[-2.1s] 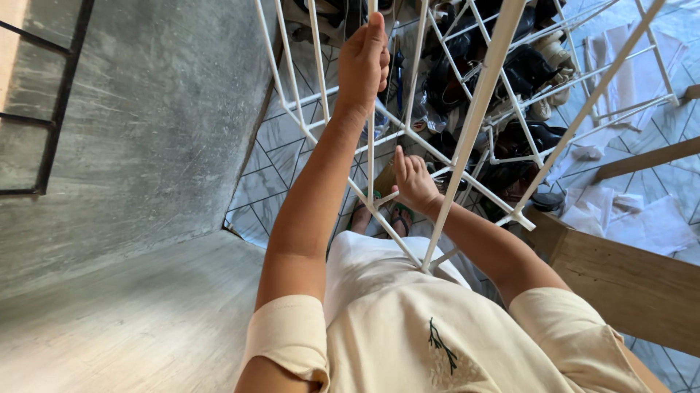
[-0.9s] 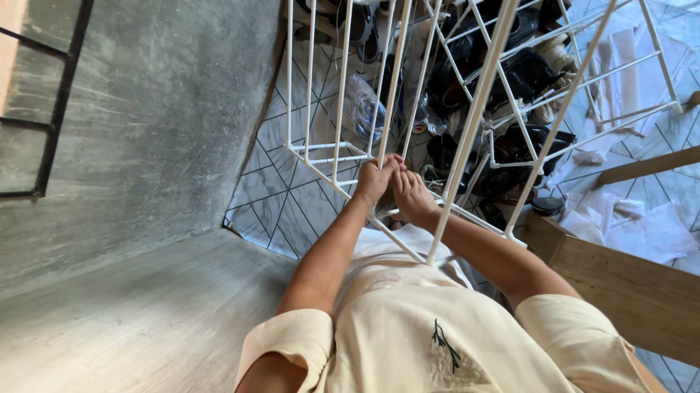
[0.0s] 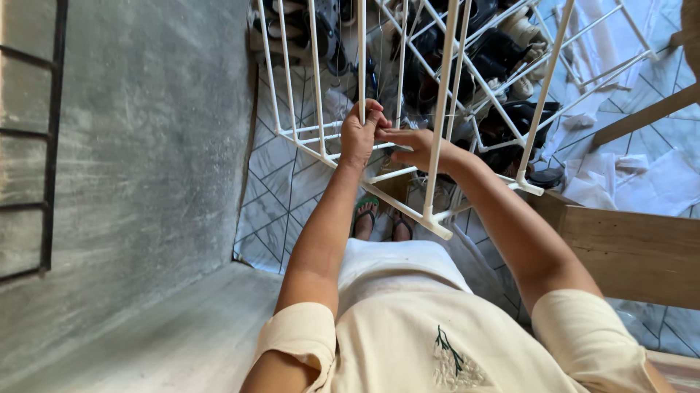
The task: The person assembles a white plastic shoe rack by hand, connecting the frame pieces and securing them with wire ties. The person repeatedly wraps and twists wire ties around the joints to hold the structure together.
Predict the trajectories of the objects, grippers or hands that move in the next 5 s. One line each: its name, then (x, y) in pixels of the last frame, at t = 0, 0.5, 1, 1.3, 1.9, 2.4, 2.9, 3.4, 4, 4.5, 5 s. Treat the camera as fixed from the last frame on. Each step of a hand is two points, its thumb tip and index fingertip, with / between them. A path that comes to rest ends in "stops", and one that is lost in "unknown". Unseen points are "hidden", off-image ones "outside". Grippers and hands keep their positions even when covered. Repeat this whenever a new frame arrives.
white plastic shoe rack frame: (399, 98) (439, 77) (445, 67) (451, 64) (428, 59) (428, 65) (412, 97) (402, 98) (396, 110) (403, 109) (401, 106)
thin metal tie wire: hidden hidden hidden hidden hidden hidden hidden (380, 185) hidden hidden (381, 162)
left hand: (379, 109)/(381, 107) (405, 83)/(406, 84) (414, 72)/(416, 71) (409, 67)/(410, 65) (390, 57)/(392, 56) (381, 74)/(382, 73) (354, 93)/(363, 94) (349, 160)/(345, 160) (364, 136)/(365, 139) (365, 128)/(368, 142) (356, 123)/(364, 137)
right hand: (395, 156)/(378, 135) (560, 166)/(556, 158) (442, 151)/(438, 133) (421, 129)/(433, 89) (406, 147)/(414, 114) (404, 148)/(422, 136) (396, 146)/(409, 146) (375, 143)/(384, 139) (382, 165)/(375, 147) (388, 175)/(386, 144) (369, 178)/(368, 164)

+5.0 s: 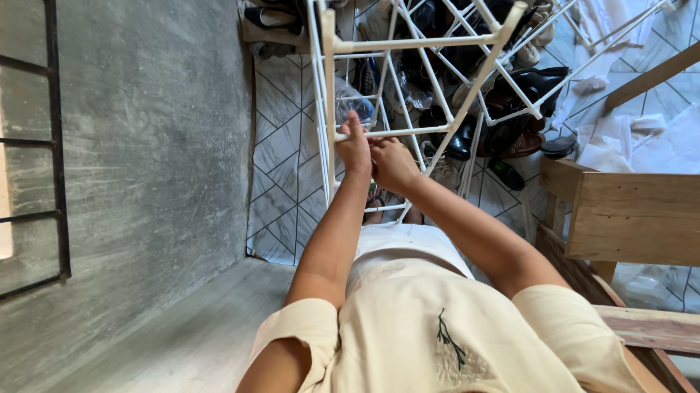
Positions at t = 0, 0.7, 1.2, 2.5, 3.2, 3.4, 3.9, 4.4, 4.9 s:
white plastic shoe rack frame: (396, 93) (411, 95) (418, 97) (416, 94) (410, 85) (416, 82) (410, 90) (406, 94) (400, 92)
thin metal tie wire: (381, 153) (377, 137) (387, 146) (404, 146) (396, 128) (397, 141) (396, 147) (392, 145) (389, 146)
left hand: (352, 115)/(361, 129) (362, 107)/(369, 118) (366, 105)/(371, 121) (370, 97)/(376, 112) (364, 93)/(370, 104) (373, 88)/(374, 102) (364, 95)/(370, 107) (361, 99)/(366, 112) (355, 99)/(364, 113)
right hand: (370, 169)/(368, 156) (374, 160)/(378, 157) (390, 159)/(392, 159) (426, 126)/(420, 126) (394, 143)/(391, 144) (391, 161)/(399, 174) (399, 173)/(398, 152) (394, 140)/(387, 140) (398, 137)/(392, 136)

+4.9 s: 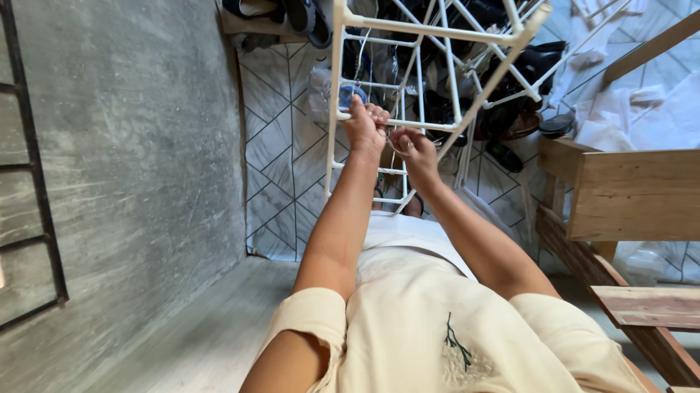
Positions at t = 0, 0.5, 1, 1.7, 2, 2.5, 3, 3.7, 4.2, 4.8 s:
white plastic shoe rack frame: (402, 85) (409, 67) (418, 72) (419, 80) (405, 87) (387, 84) (396, 87) (405, 95) (394, 102) (399, 109)
thin metal tie wire: (395, 144) (424, 153) (415, 102) (382, 85) (354, 91) (341, 102) (356, 120) (360, 128) (355, 136) (368, 152)
left hand: (354, 95)/(366, 109) (359, 84)/(368, 98) (367, 106)/(373, 116) (371, 122)/(380, 130) (352, 125)/(362, 133) (339, 116)/(354, 117) (345, 120)/(353, 116) (343, 128)/(370, 122) (345, 143)/(348, 141) (375, 155)/(365, 144)
right hand: (403, 134)/(397, 133) (436, 180)/(456, 188) (424, 96)/(439, 114) (391, 26)/(398, 32) (357, 50)/(360, 37) (348, 126)/(344, 130) (360, 130)/(360, 144) (344, 92)/(344, 105) (339, 106)/(345, 109) (365, 140)/(363, 136)

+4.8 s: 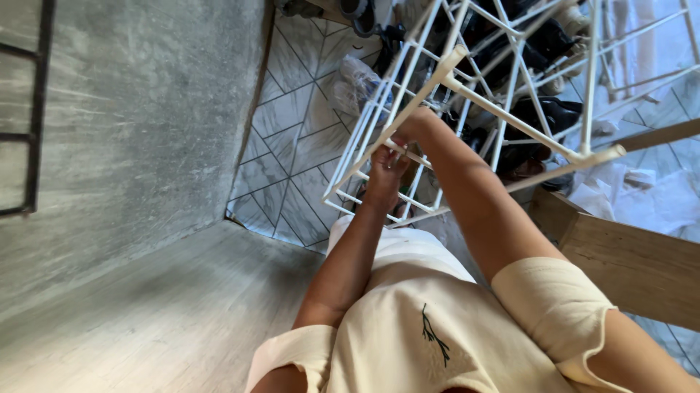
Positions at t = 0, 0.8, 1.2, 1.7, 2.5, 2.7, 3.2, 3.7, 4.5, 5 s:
white plastic shoe rack frame: (448, 120) (449, 111) (444, 106) (450, 100) (429, 97) (431, 103) (439, 107) (437, 106) (431, 101) (424, 93)
thin metal tie wire: (394, 153) (403, 142) (407, 138) (421, 156) (432, 149) (437, 157) (442, 169) (442, 176) (436, 169) (437, 164)
left hand: (410, 157)/(403, 143) (417, 151)/(404, 137) (410, 146)/(394, 133) (412, 138)/(397, 130) (391, 130)/(396, 134) (394, 139)/(397, 140) (402, 139)/(404, 139) (401, 138)/(403, 137) (386, 135)/(395, 140) (392, 127)/(399, 133)
right hand: (396, 140)/(394, 136) (390, 128)/(391, 130) (394, 123)/(395, 121) (411, 197)/(410, 172) (396, 164)/(397, 166) (397, 175)/(400, 177) (437, 191)/(438, 194) (456, 206)/(460, 209) (482, 157)/(479, 154) (478, 149)/(481, 153)

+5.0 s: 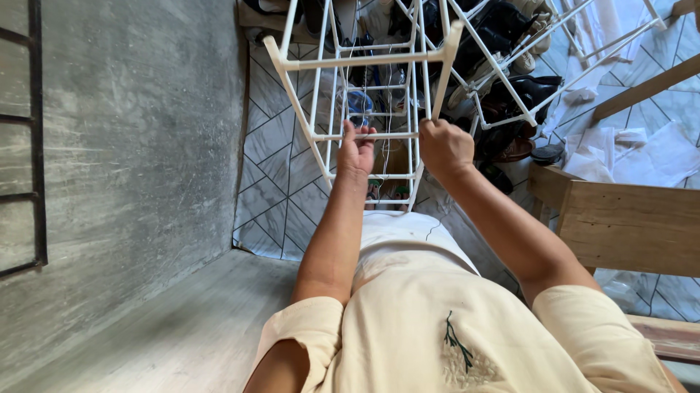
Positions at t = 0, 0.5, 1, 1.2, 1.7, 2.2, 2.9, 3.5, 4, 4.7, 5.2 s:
white plastic shoe rack frame: (370, 87) (362, 84) (359, 81) (366, 82) (329, 61) (324, 35) (329, 50) (345, 60) (355, 70) (356, 80) (365, 85)
thin metal tie wire: (388, 151) (395, 129) (394, 131) (387, 117) (360, 122) (352, 38) (366, 73) (357, 101) (346, 99) (340, 114) (344, 124)
left hand: (348, 126)/(355, 130) (372, 124)/(357, 127) (370, 116)/(357, 120) (376, 117)/(363, 121) (337, 87)/(324, 91) (316, 46)/(317, 49) (311, 75)/(328, 73) (319, 94)/(332, 85) (354, 104)/(344, 98) (328, 119)/(331, 116) (328, 116)/(339, 110)
right hand: (422, 129)/(426, 132) (421, 133)/(424, 121) (432, 152)/(428, 141) (399, 137)/(395, 116) (385, 116)/(388, 121) (386, 35)/(402, 58) (398, 73)/(412, 92) (373, 107)/(371, 98) (356, 100)/(357, 92) (341, 112)/(349, 114) (341, 119)/(350, 123)

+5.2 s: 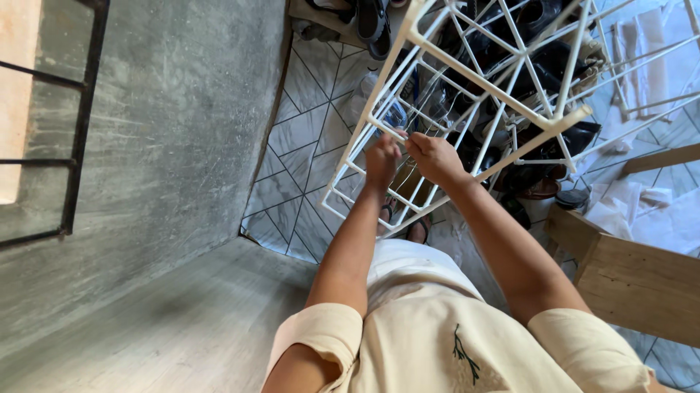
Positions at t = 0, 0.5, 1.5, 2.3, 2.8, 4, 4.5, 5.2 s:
white plastic shoe rack frame: (437, 115) (459, 108) (453, 95) (453, 92) (454, 94) (441, 81) (428, 82) (423, 79)
thin metal tie wire: (405, 147) (420, 134) (409, 120) (410, 98) (408, 103) (389, 119) (390, 134) (375, 125)
left hand: (389, 135)/(400, 131) (405, 129)/(414, 129) (399, 121)/(403, 125) (391, 98)/(391, 115) (400, 93)/(400, 103) (369, 117)/(381, 137) (391, 133)/(402, 145) (374, 140)/(384, 152)
right hand: (407, 144)/(413, 149) (417, 124)/(430, 106) (419, 131)/(407, 99) (408, 135)/(402, 114) (414, 130)/(402, 113) (408, 121)/(396, 104) (396, 124)/(390, 116) (380, 119)/(380, 109)

